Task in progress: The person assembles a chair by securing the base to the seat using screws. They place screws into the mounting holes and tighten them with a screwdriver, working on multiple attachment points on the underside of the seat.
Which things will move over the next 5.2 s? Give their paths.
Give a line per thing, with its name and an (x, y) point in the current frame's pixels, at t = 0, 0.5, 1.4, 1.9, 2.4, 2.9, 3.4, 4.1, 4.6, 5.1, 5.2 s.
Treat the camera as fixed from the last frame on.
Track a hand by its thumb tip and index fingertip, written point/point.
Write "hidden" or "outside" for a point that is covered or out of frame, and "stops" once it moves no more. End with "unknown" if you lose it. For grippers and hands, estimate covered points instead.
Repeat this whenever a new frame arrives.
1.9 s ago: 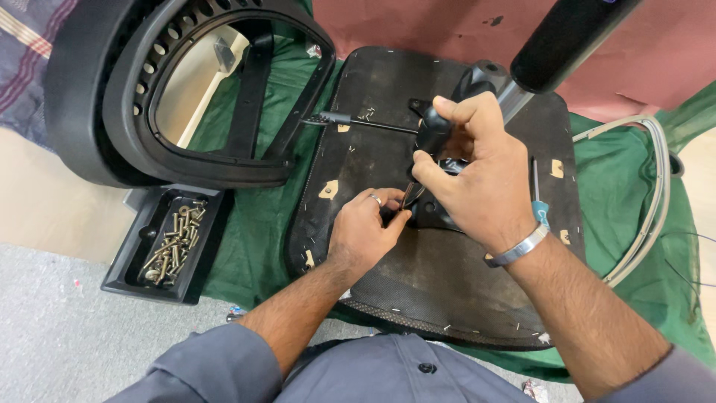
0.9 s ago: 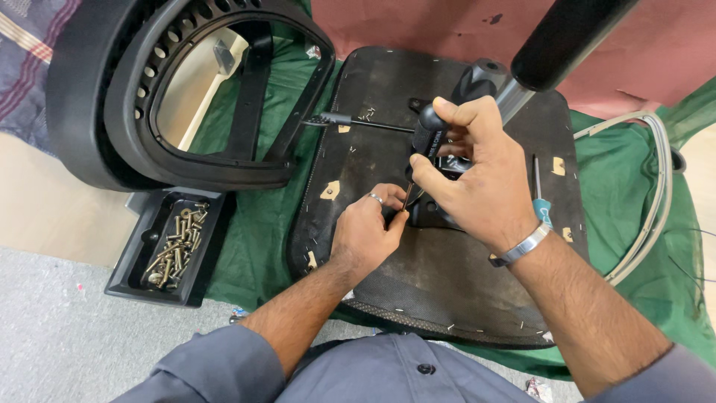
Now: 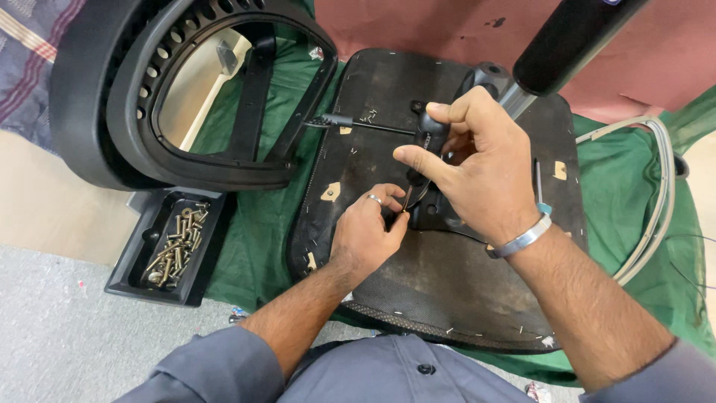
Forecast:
right hand: (404, 151)/(437, 117) (404, 160)/(426, 116) (415, 160)/(449, 119) (409, 160)/(432, 118) (406, 151)/(439, 123) (411, 152)/(440, 122) (418, 155)/(449, 129) (417, 167)/(445, 128) (399, 162)/(428, 128) (413, 156)/(448, 125) (414, 164)/(440, 129)

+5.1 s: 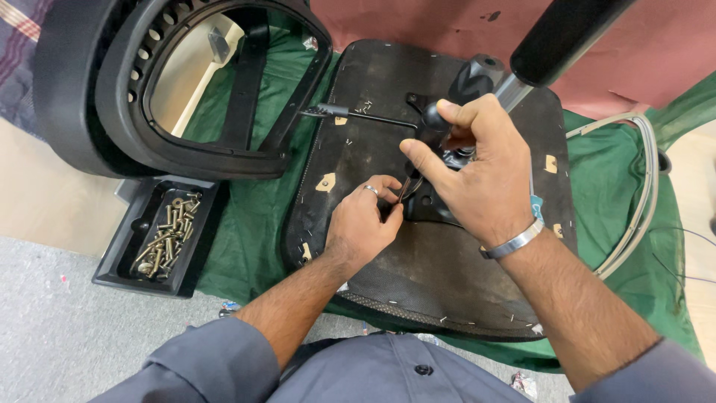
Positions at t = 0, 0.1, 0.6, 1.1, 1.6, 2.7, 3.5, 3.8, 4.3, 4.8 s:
left hand: (399, 208)/(394, 187) (399, 209)/(395, 187) (398, 208)/(394, 185) (397, 208)/(395, 184) (397, 209)/(394, 183) (399, 209)/(394, 181) (400, 210)/(395, 182) (401, 210)/(392, 186) (407, 195)/(399, 185) (408, 196)/(406, 188)
right hand: (410, 146)/(447, 115) (412, 154)/(439, 119) (417, 143)/(454, 113) (406, 152)/(437, 119) (417, 148)/(443, 117) (424, 144)/(446, 110) (407, 153)/(427, 115) (406, 150)/(425, 113) (404, 150)/(424, 114) (405, 142)/(434, 119)

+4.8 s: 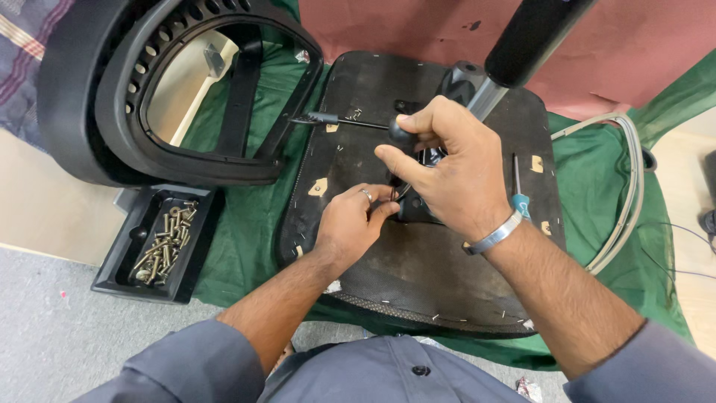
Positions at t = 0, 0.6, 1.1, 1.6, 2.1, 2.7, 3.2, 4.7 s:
left hand: (393, 202)/(391, 194) (397, 189)/(384, 186) (408, 193)/(390, 175) (404, 184)/(385, 143) (404, 180)/(397, 148) (415, 185)/(402, 148) (410, 176)/(400, 146) (414, 177)/(389, 134)
right hand: (383, 149)/(410, 126) (392, 152)/(413, 124) (389, 153)/(412, 130) (393, 147)/(412, 125) (404, 143)/(425, 122) (404, 146)/(419, 124) stops

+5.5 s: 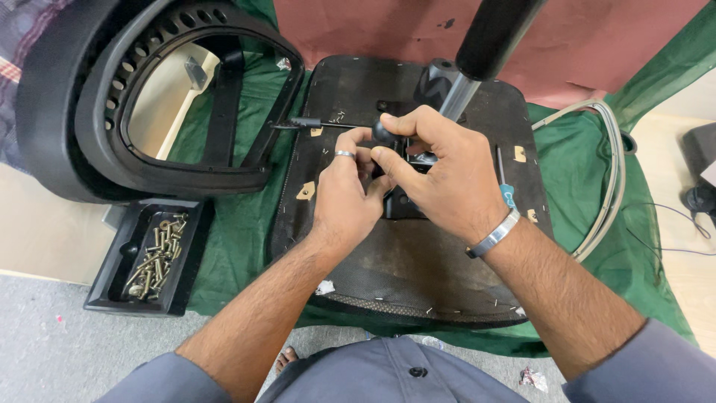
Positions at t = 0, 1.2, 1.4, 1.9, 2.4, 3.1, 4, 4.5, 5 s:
left hand: (392, 179)/(368, 134) (391, 181)/(366, 136) (379, 181)/(367, 132) (395, 186)/(380, 137) (394, 181)/(379, 140) (396, 183)/(380, 154) (386, 193)/(375, 181) stops
right hand: (379, 153)/(387, 124) (378, 142)/(384, 116) (381, 139)/(386, 112) (389, 144)/(404, 122) (381, 145)/(395, 125) (371, 157)/(392, 135) (371, 166)/(382, 137) (365, 167)/(386, 138) (374, 159)/(398, 132)

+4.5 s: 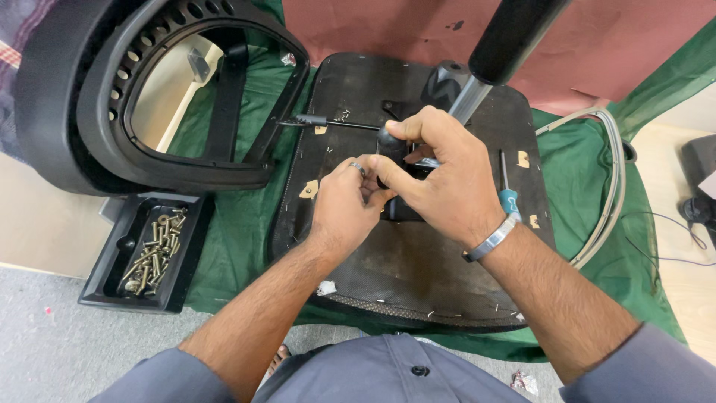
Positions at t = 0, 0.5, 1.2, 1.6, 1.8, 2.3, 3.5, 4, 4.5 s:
black-handled screwdriver: (389, 147) (396, 146) (399, 152) (395, 154) (398, 154) (399, 153) (401, 147) (404, 147) (398, 147)
left hand: (392, 191)/(381, 175) (391, 195)/(383, 178) (379, 217)/(378, 204) stops
right hand: (376, 164)/(399, 135) (385, 156)/(411, 130) (385, 164)/(414, 137) (389, 169)/(409, 135) (391, 170)/(412, 137) (396, 164)/(413, 132) (388, 156)/(417, 133) (384, 154)/(418, 133) (385, 158)/(411, 131)

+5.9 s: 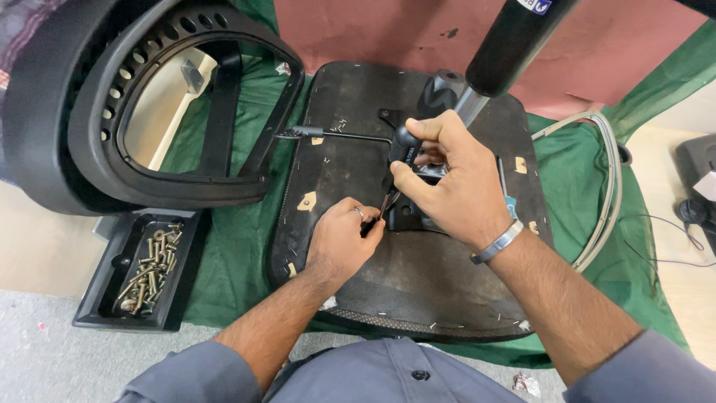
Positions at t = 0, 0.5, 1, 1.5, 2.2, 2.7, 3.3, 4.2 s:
left hand: (380, 223)/(375, 214) (378, 222)/(375, 213) (378, 221)/(375, 210) (359, 215)/(370, 197) (365, 226)/(372, 195) stops
right hand: (394, 164)/(417, 138) (397, 170)/(416, 135) (398, 177)/(409, 138) (405, 169)/(427, 137) (393, 166)/(419, 138) (394, 168)/(421, 141) (396, 164)/(421, 138) (396, 165)/(431, 145)

